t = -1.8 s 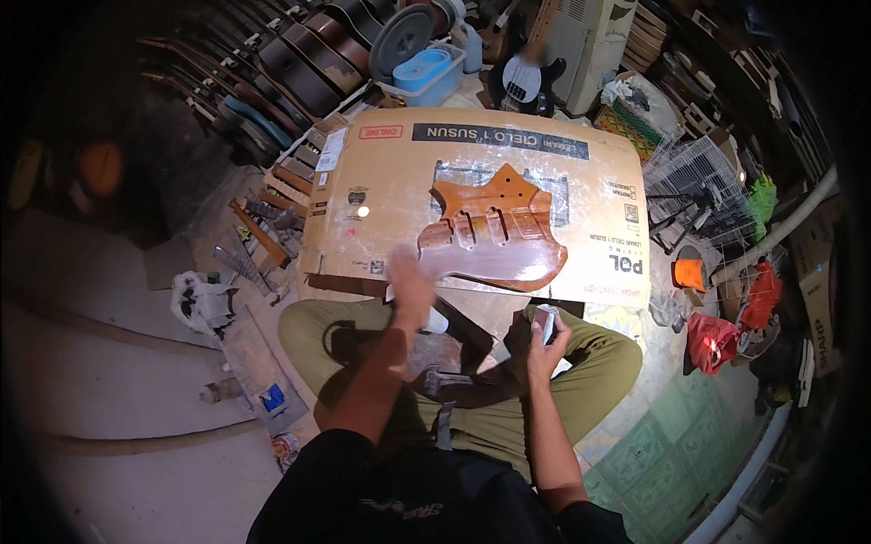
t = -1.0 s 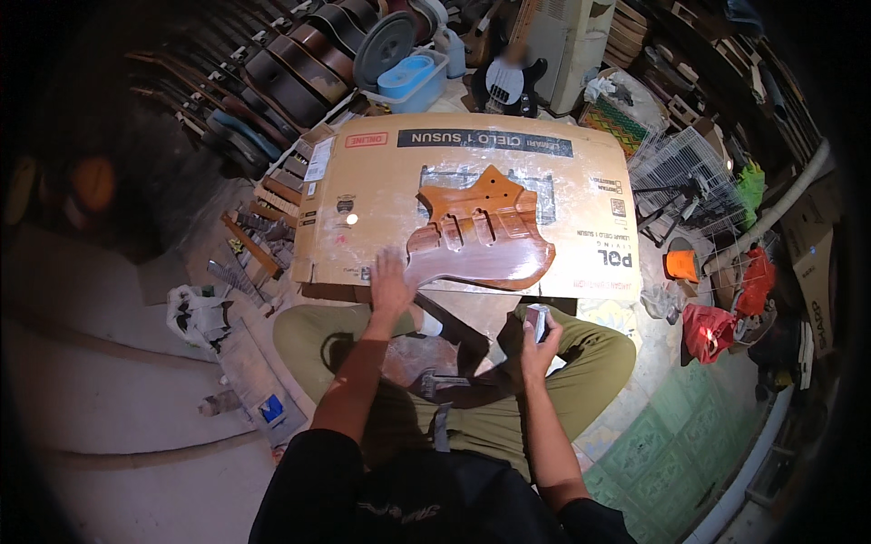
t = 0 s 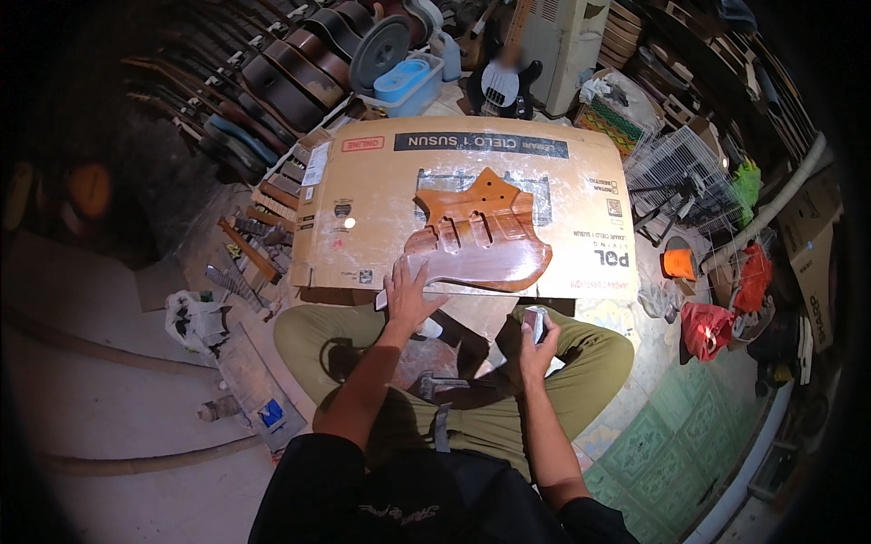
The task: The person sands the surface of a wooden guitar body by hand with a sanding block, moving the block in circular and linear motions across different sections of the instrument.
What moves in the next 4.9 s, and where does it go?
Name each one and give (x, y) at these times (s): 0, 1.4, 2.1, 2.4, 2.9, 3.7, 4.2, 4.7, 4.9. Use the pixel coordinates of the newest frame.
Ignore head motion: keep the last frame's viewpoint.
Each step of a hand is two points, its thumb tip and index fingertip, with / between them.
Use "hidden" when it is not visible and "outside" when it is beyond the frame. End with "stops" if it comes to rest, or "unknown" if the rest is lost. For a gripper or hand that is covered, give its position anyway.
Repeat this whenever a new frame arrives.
wooden guitar body: (479, 237) (498, 242) (492, 241) (493, 242) (497, 245) (499, 244) (495, 245) (492, 244) (488, 243)
sanding block: (535, 324) (474, 278) (454, 285) (454, 287) (487, 273) (489, 277) (486, 281) (490, 275) (516, 257)
left hand: (437, 292)/(416, 259) (462, 323)/(439, 278) (457, 326)/(431, 278) (459, 320)/(429, 276) (464, 328)/(437, 279) (461, 325)/(436, 277) stops
right hand: (522, 325)/(540, 316) (467, 296)/(467, 283) (460, 298)/(462, 285) (462, 299)/(466, 286) (482, 288)/(486, 275) (480, 289)/(486, 278) (487, 291)/(490, 286) (497, 285)/(498, 279) (519, 273)/(523, 263)

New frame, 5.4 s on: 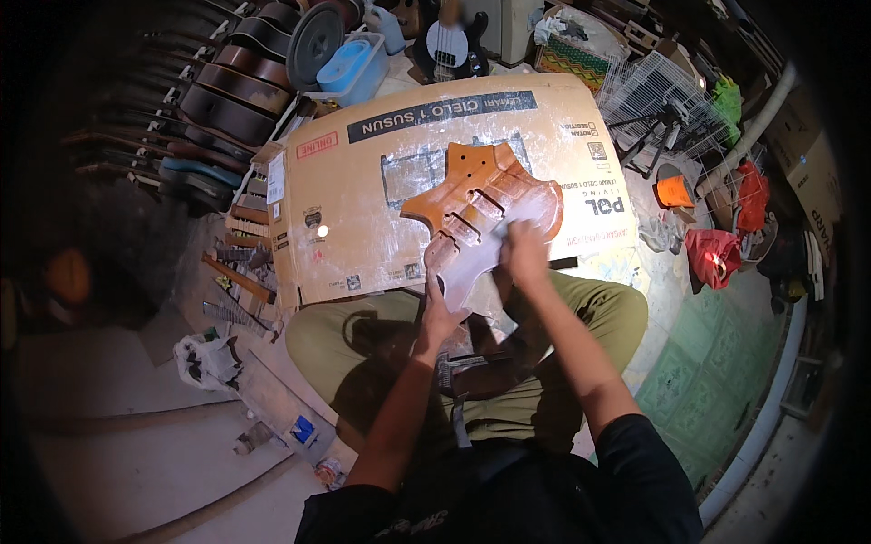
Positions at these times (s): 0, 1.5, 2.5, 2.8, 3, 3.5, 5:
sanding block: (506, 230) (441, 331) (522, 228) (471, 270) (539, 199) (518, 213) (522, 303)
left hand: (466, 310)/(429, 272) (417, 293)/(438, 300) (441, 297)/(451, 311) (452, 295)/(446, 310) (453, 295)/(449, 308) (450, 293)/(447, 302) (495, 288)/(470, 251)
right hand: (507, 243)/(509, 236) (451, 334)/(446, 324) (517, 250)/(519, 236) (485, 276)/(485, 266) (534, 221)/(538, 213) (512, 233)/(513, 226) (514, 307)/(529, 294)

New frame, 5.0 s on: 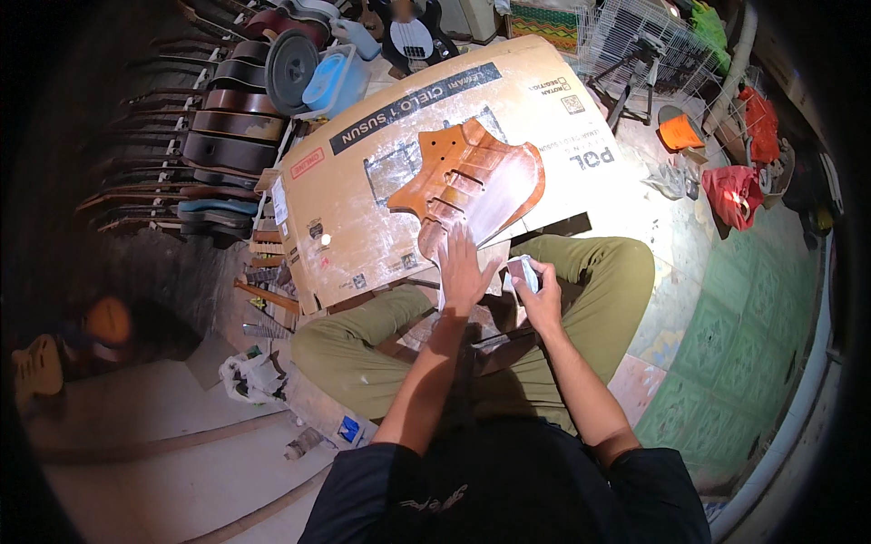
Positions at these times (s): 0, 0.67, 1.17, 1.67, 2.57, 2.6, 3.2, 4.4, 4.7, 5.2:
sanding block: (524, 275) (519, 277) (524, 276) (528, 275) (525, 270) (525, 270) (521, 272) (540, 233) (533, 168) (507, 200)
left hand: (498, 264)/(466, 232) (446, 304)/(442, 300) (453, 292)/(458, 297) (457, 299)/(459, 299) (467, 289)/(450, 290) (466, 293)/(450, 294) (465, 290)/(446, 288) (469, 313)/(452, 302) (478, 292)/(451, 279) (483, 230)/(449, 203)

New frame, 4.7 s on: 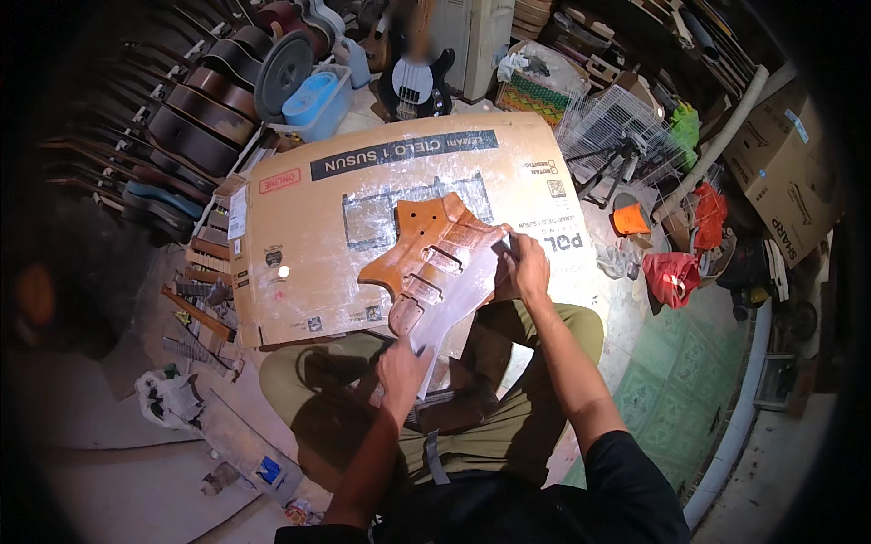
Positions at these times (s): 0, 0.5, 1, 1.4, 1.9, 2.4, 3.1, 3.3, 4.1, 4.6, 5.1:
sanding block: (508, 242) (477, 268) (513, 227) (501, 231) (462, 265) (478, 236) (461, 244) (465, 269) (484, 232) (473, 255) (486, 227)
left hand: (435, 354)/(408, 338) (446, 293)/(417, 261) (443, 293)/(419, 263) unknown
right hand: (509, 257)/(516, 236) (487, 277)/(486, 263) (507, 240)/(510, 235) (495, 253)/(497, 243) (474, 272)/(473, 264) (477, 257)/(477, 244) (465, 263)/(465, 249) (468, 278)/(465, 265) (485, 249)/(482, 235) (479, 264)/(479, 247) (492, 244)/(494, 230)

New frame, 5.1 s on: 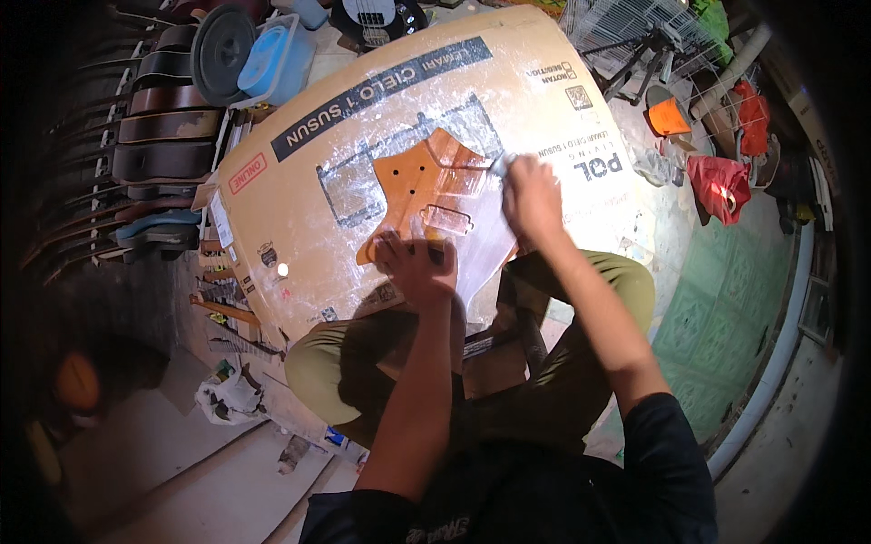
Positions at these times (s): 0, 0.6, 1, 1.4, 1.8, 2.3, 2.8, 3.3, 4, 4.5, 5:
sanding block: (501, 165) (480, 201) (491, 191) (510, 167) (513, 170) (515, 175) (527, 169) (520, 170) (532, 157) (499, 192) (535, 153)
left hand: (448, 244)/(417, 232) (452, 241)/(416, 222) (450, 244)/(416, 222) (453, 246)/(420, 230) (459, 242)/(425, 216) stops
right hand: (512, 184)/(511, 167) (495, 210)/(489, 195) (500, 204)/(496, 188) (513, 187)/(512, 168) (511, 198)/(511, 178) (529, 194)/(529, 177) (529, 197)/(530, 182) (526, 196)/(526, 177) (534, 182)/(536, 163) (515, 205)/(514, 184) (534, 180)/(537, 158)

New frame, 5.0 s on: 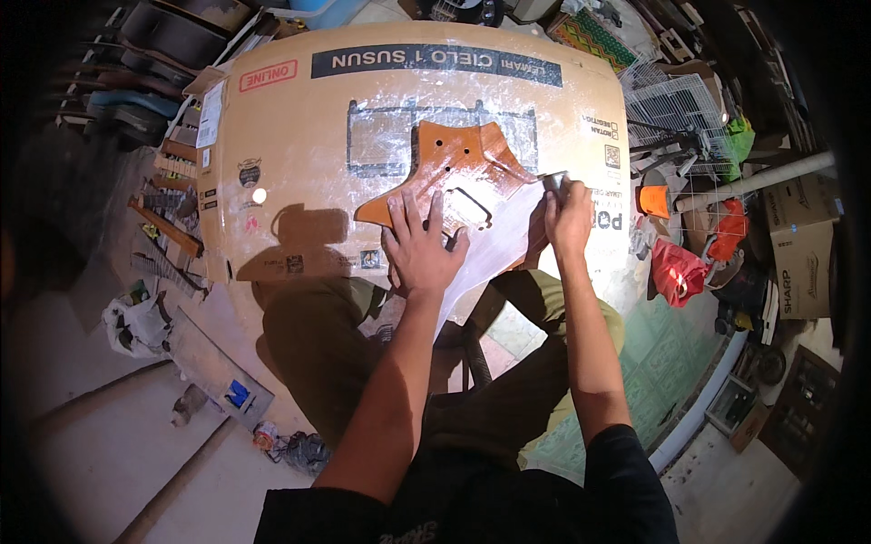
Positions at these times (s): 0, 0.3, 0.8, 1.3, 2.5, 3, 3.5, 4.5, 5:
sanding block: (555, 182) (546, 182) (511, 196) (535, 188) (538, 186) (535, 183) (506, 200) (504, 204) (540, 179)
right hand: (544, 205)/(555, 187) (538, 208)/(546, 188) (519, 218)/(527, 199) (524, 213)/(536, 191) (529, 206)/(537, 188) (535, 202)/(543, 187) (519, 215)/(526, 199) (514, 220)/(519, 202) (536, 206)/(543, 194)

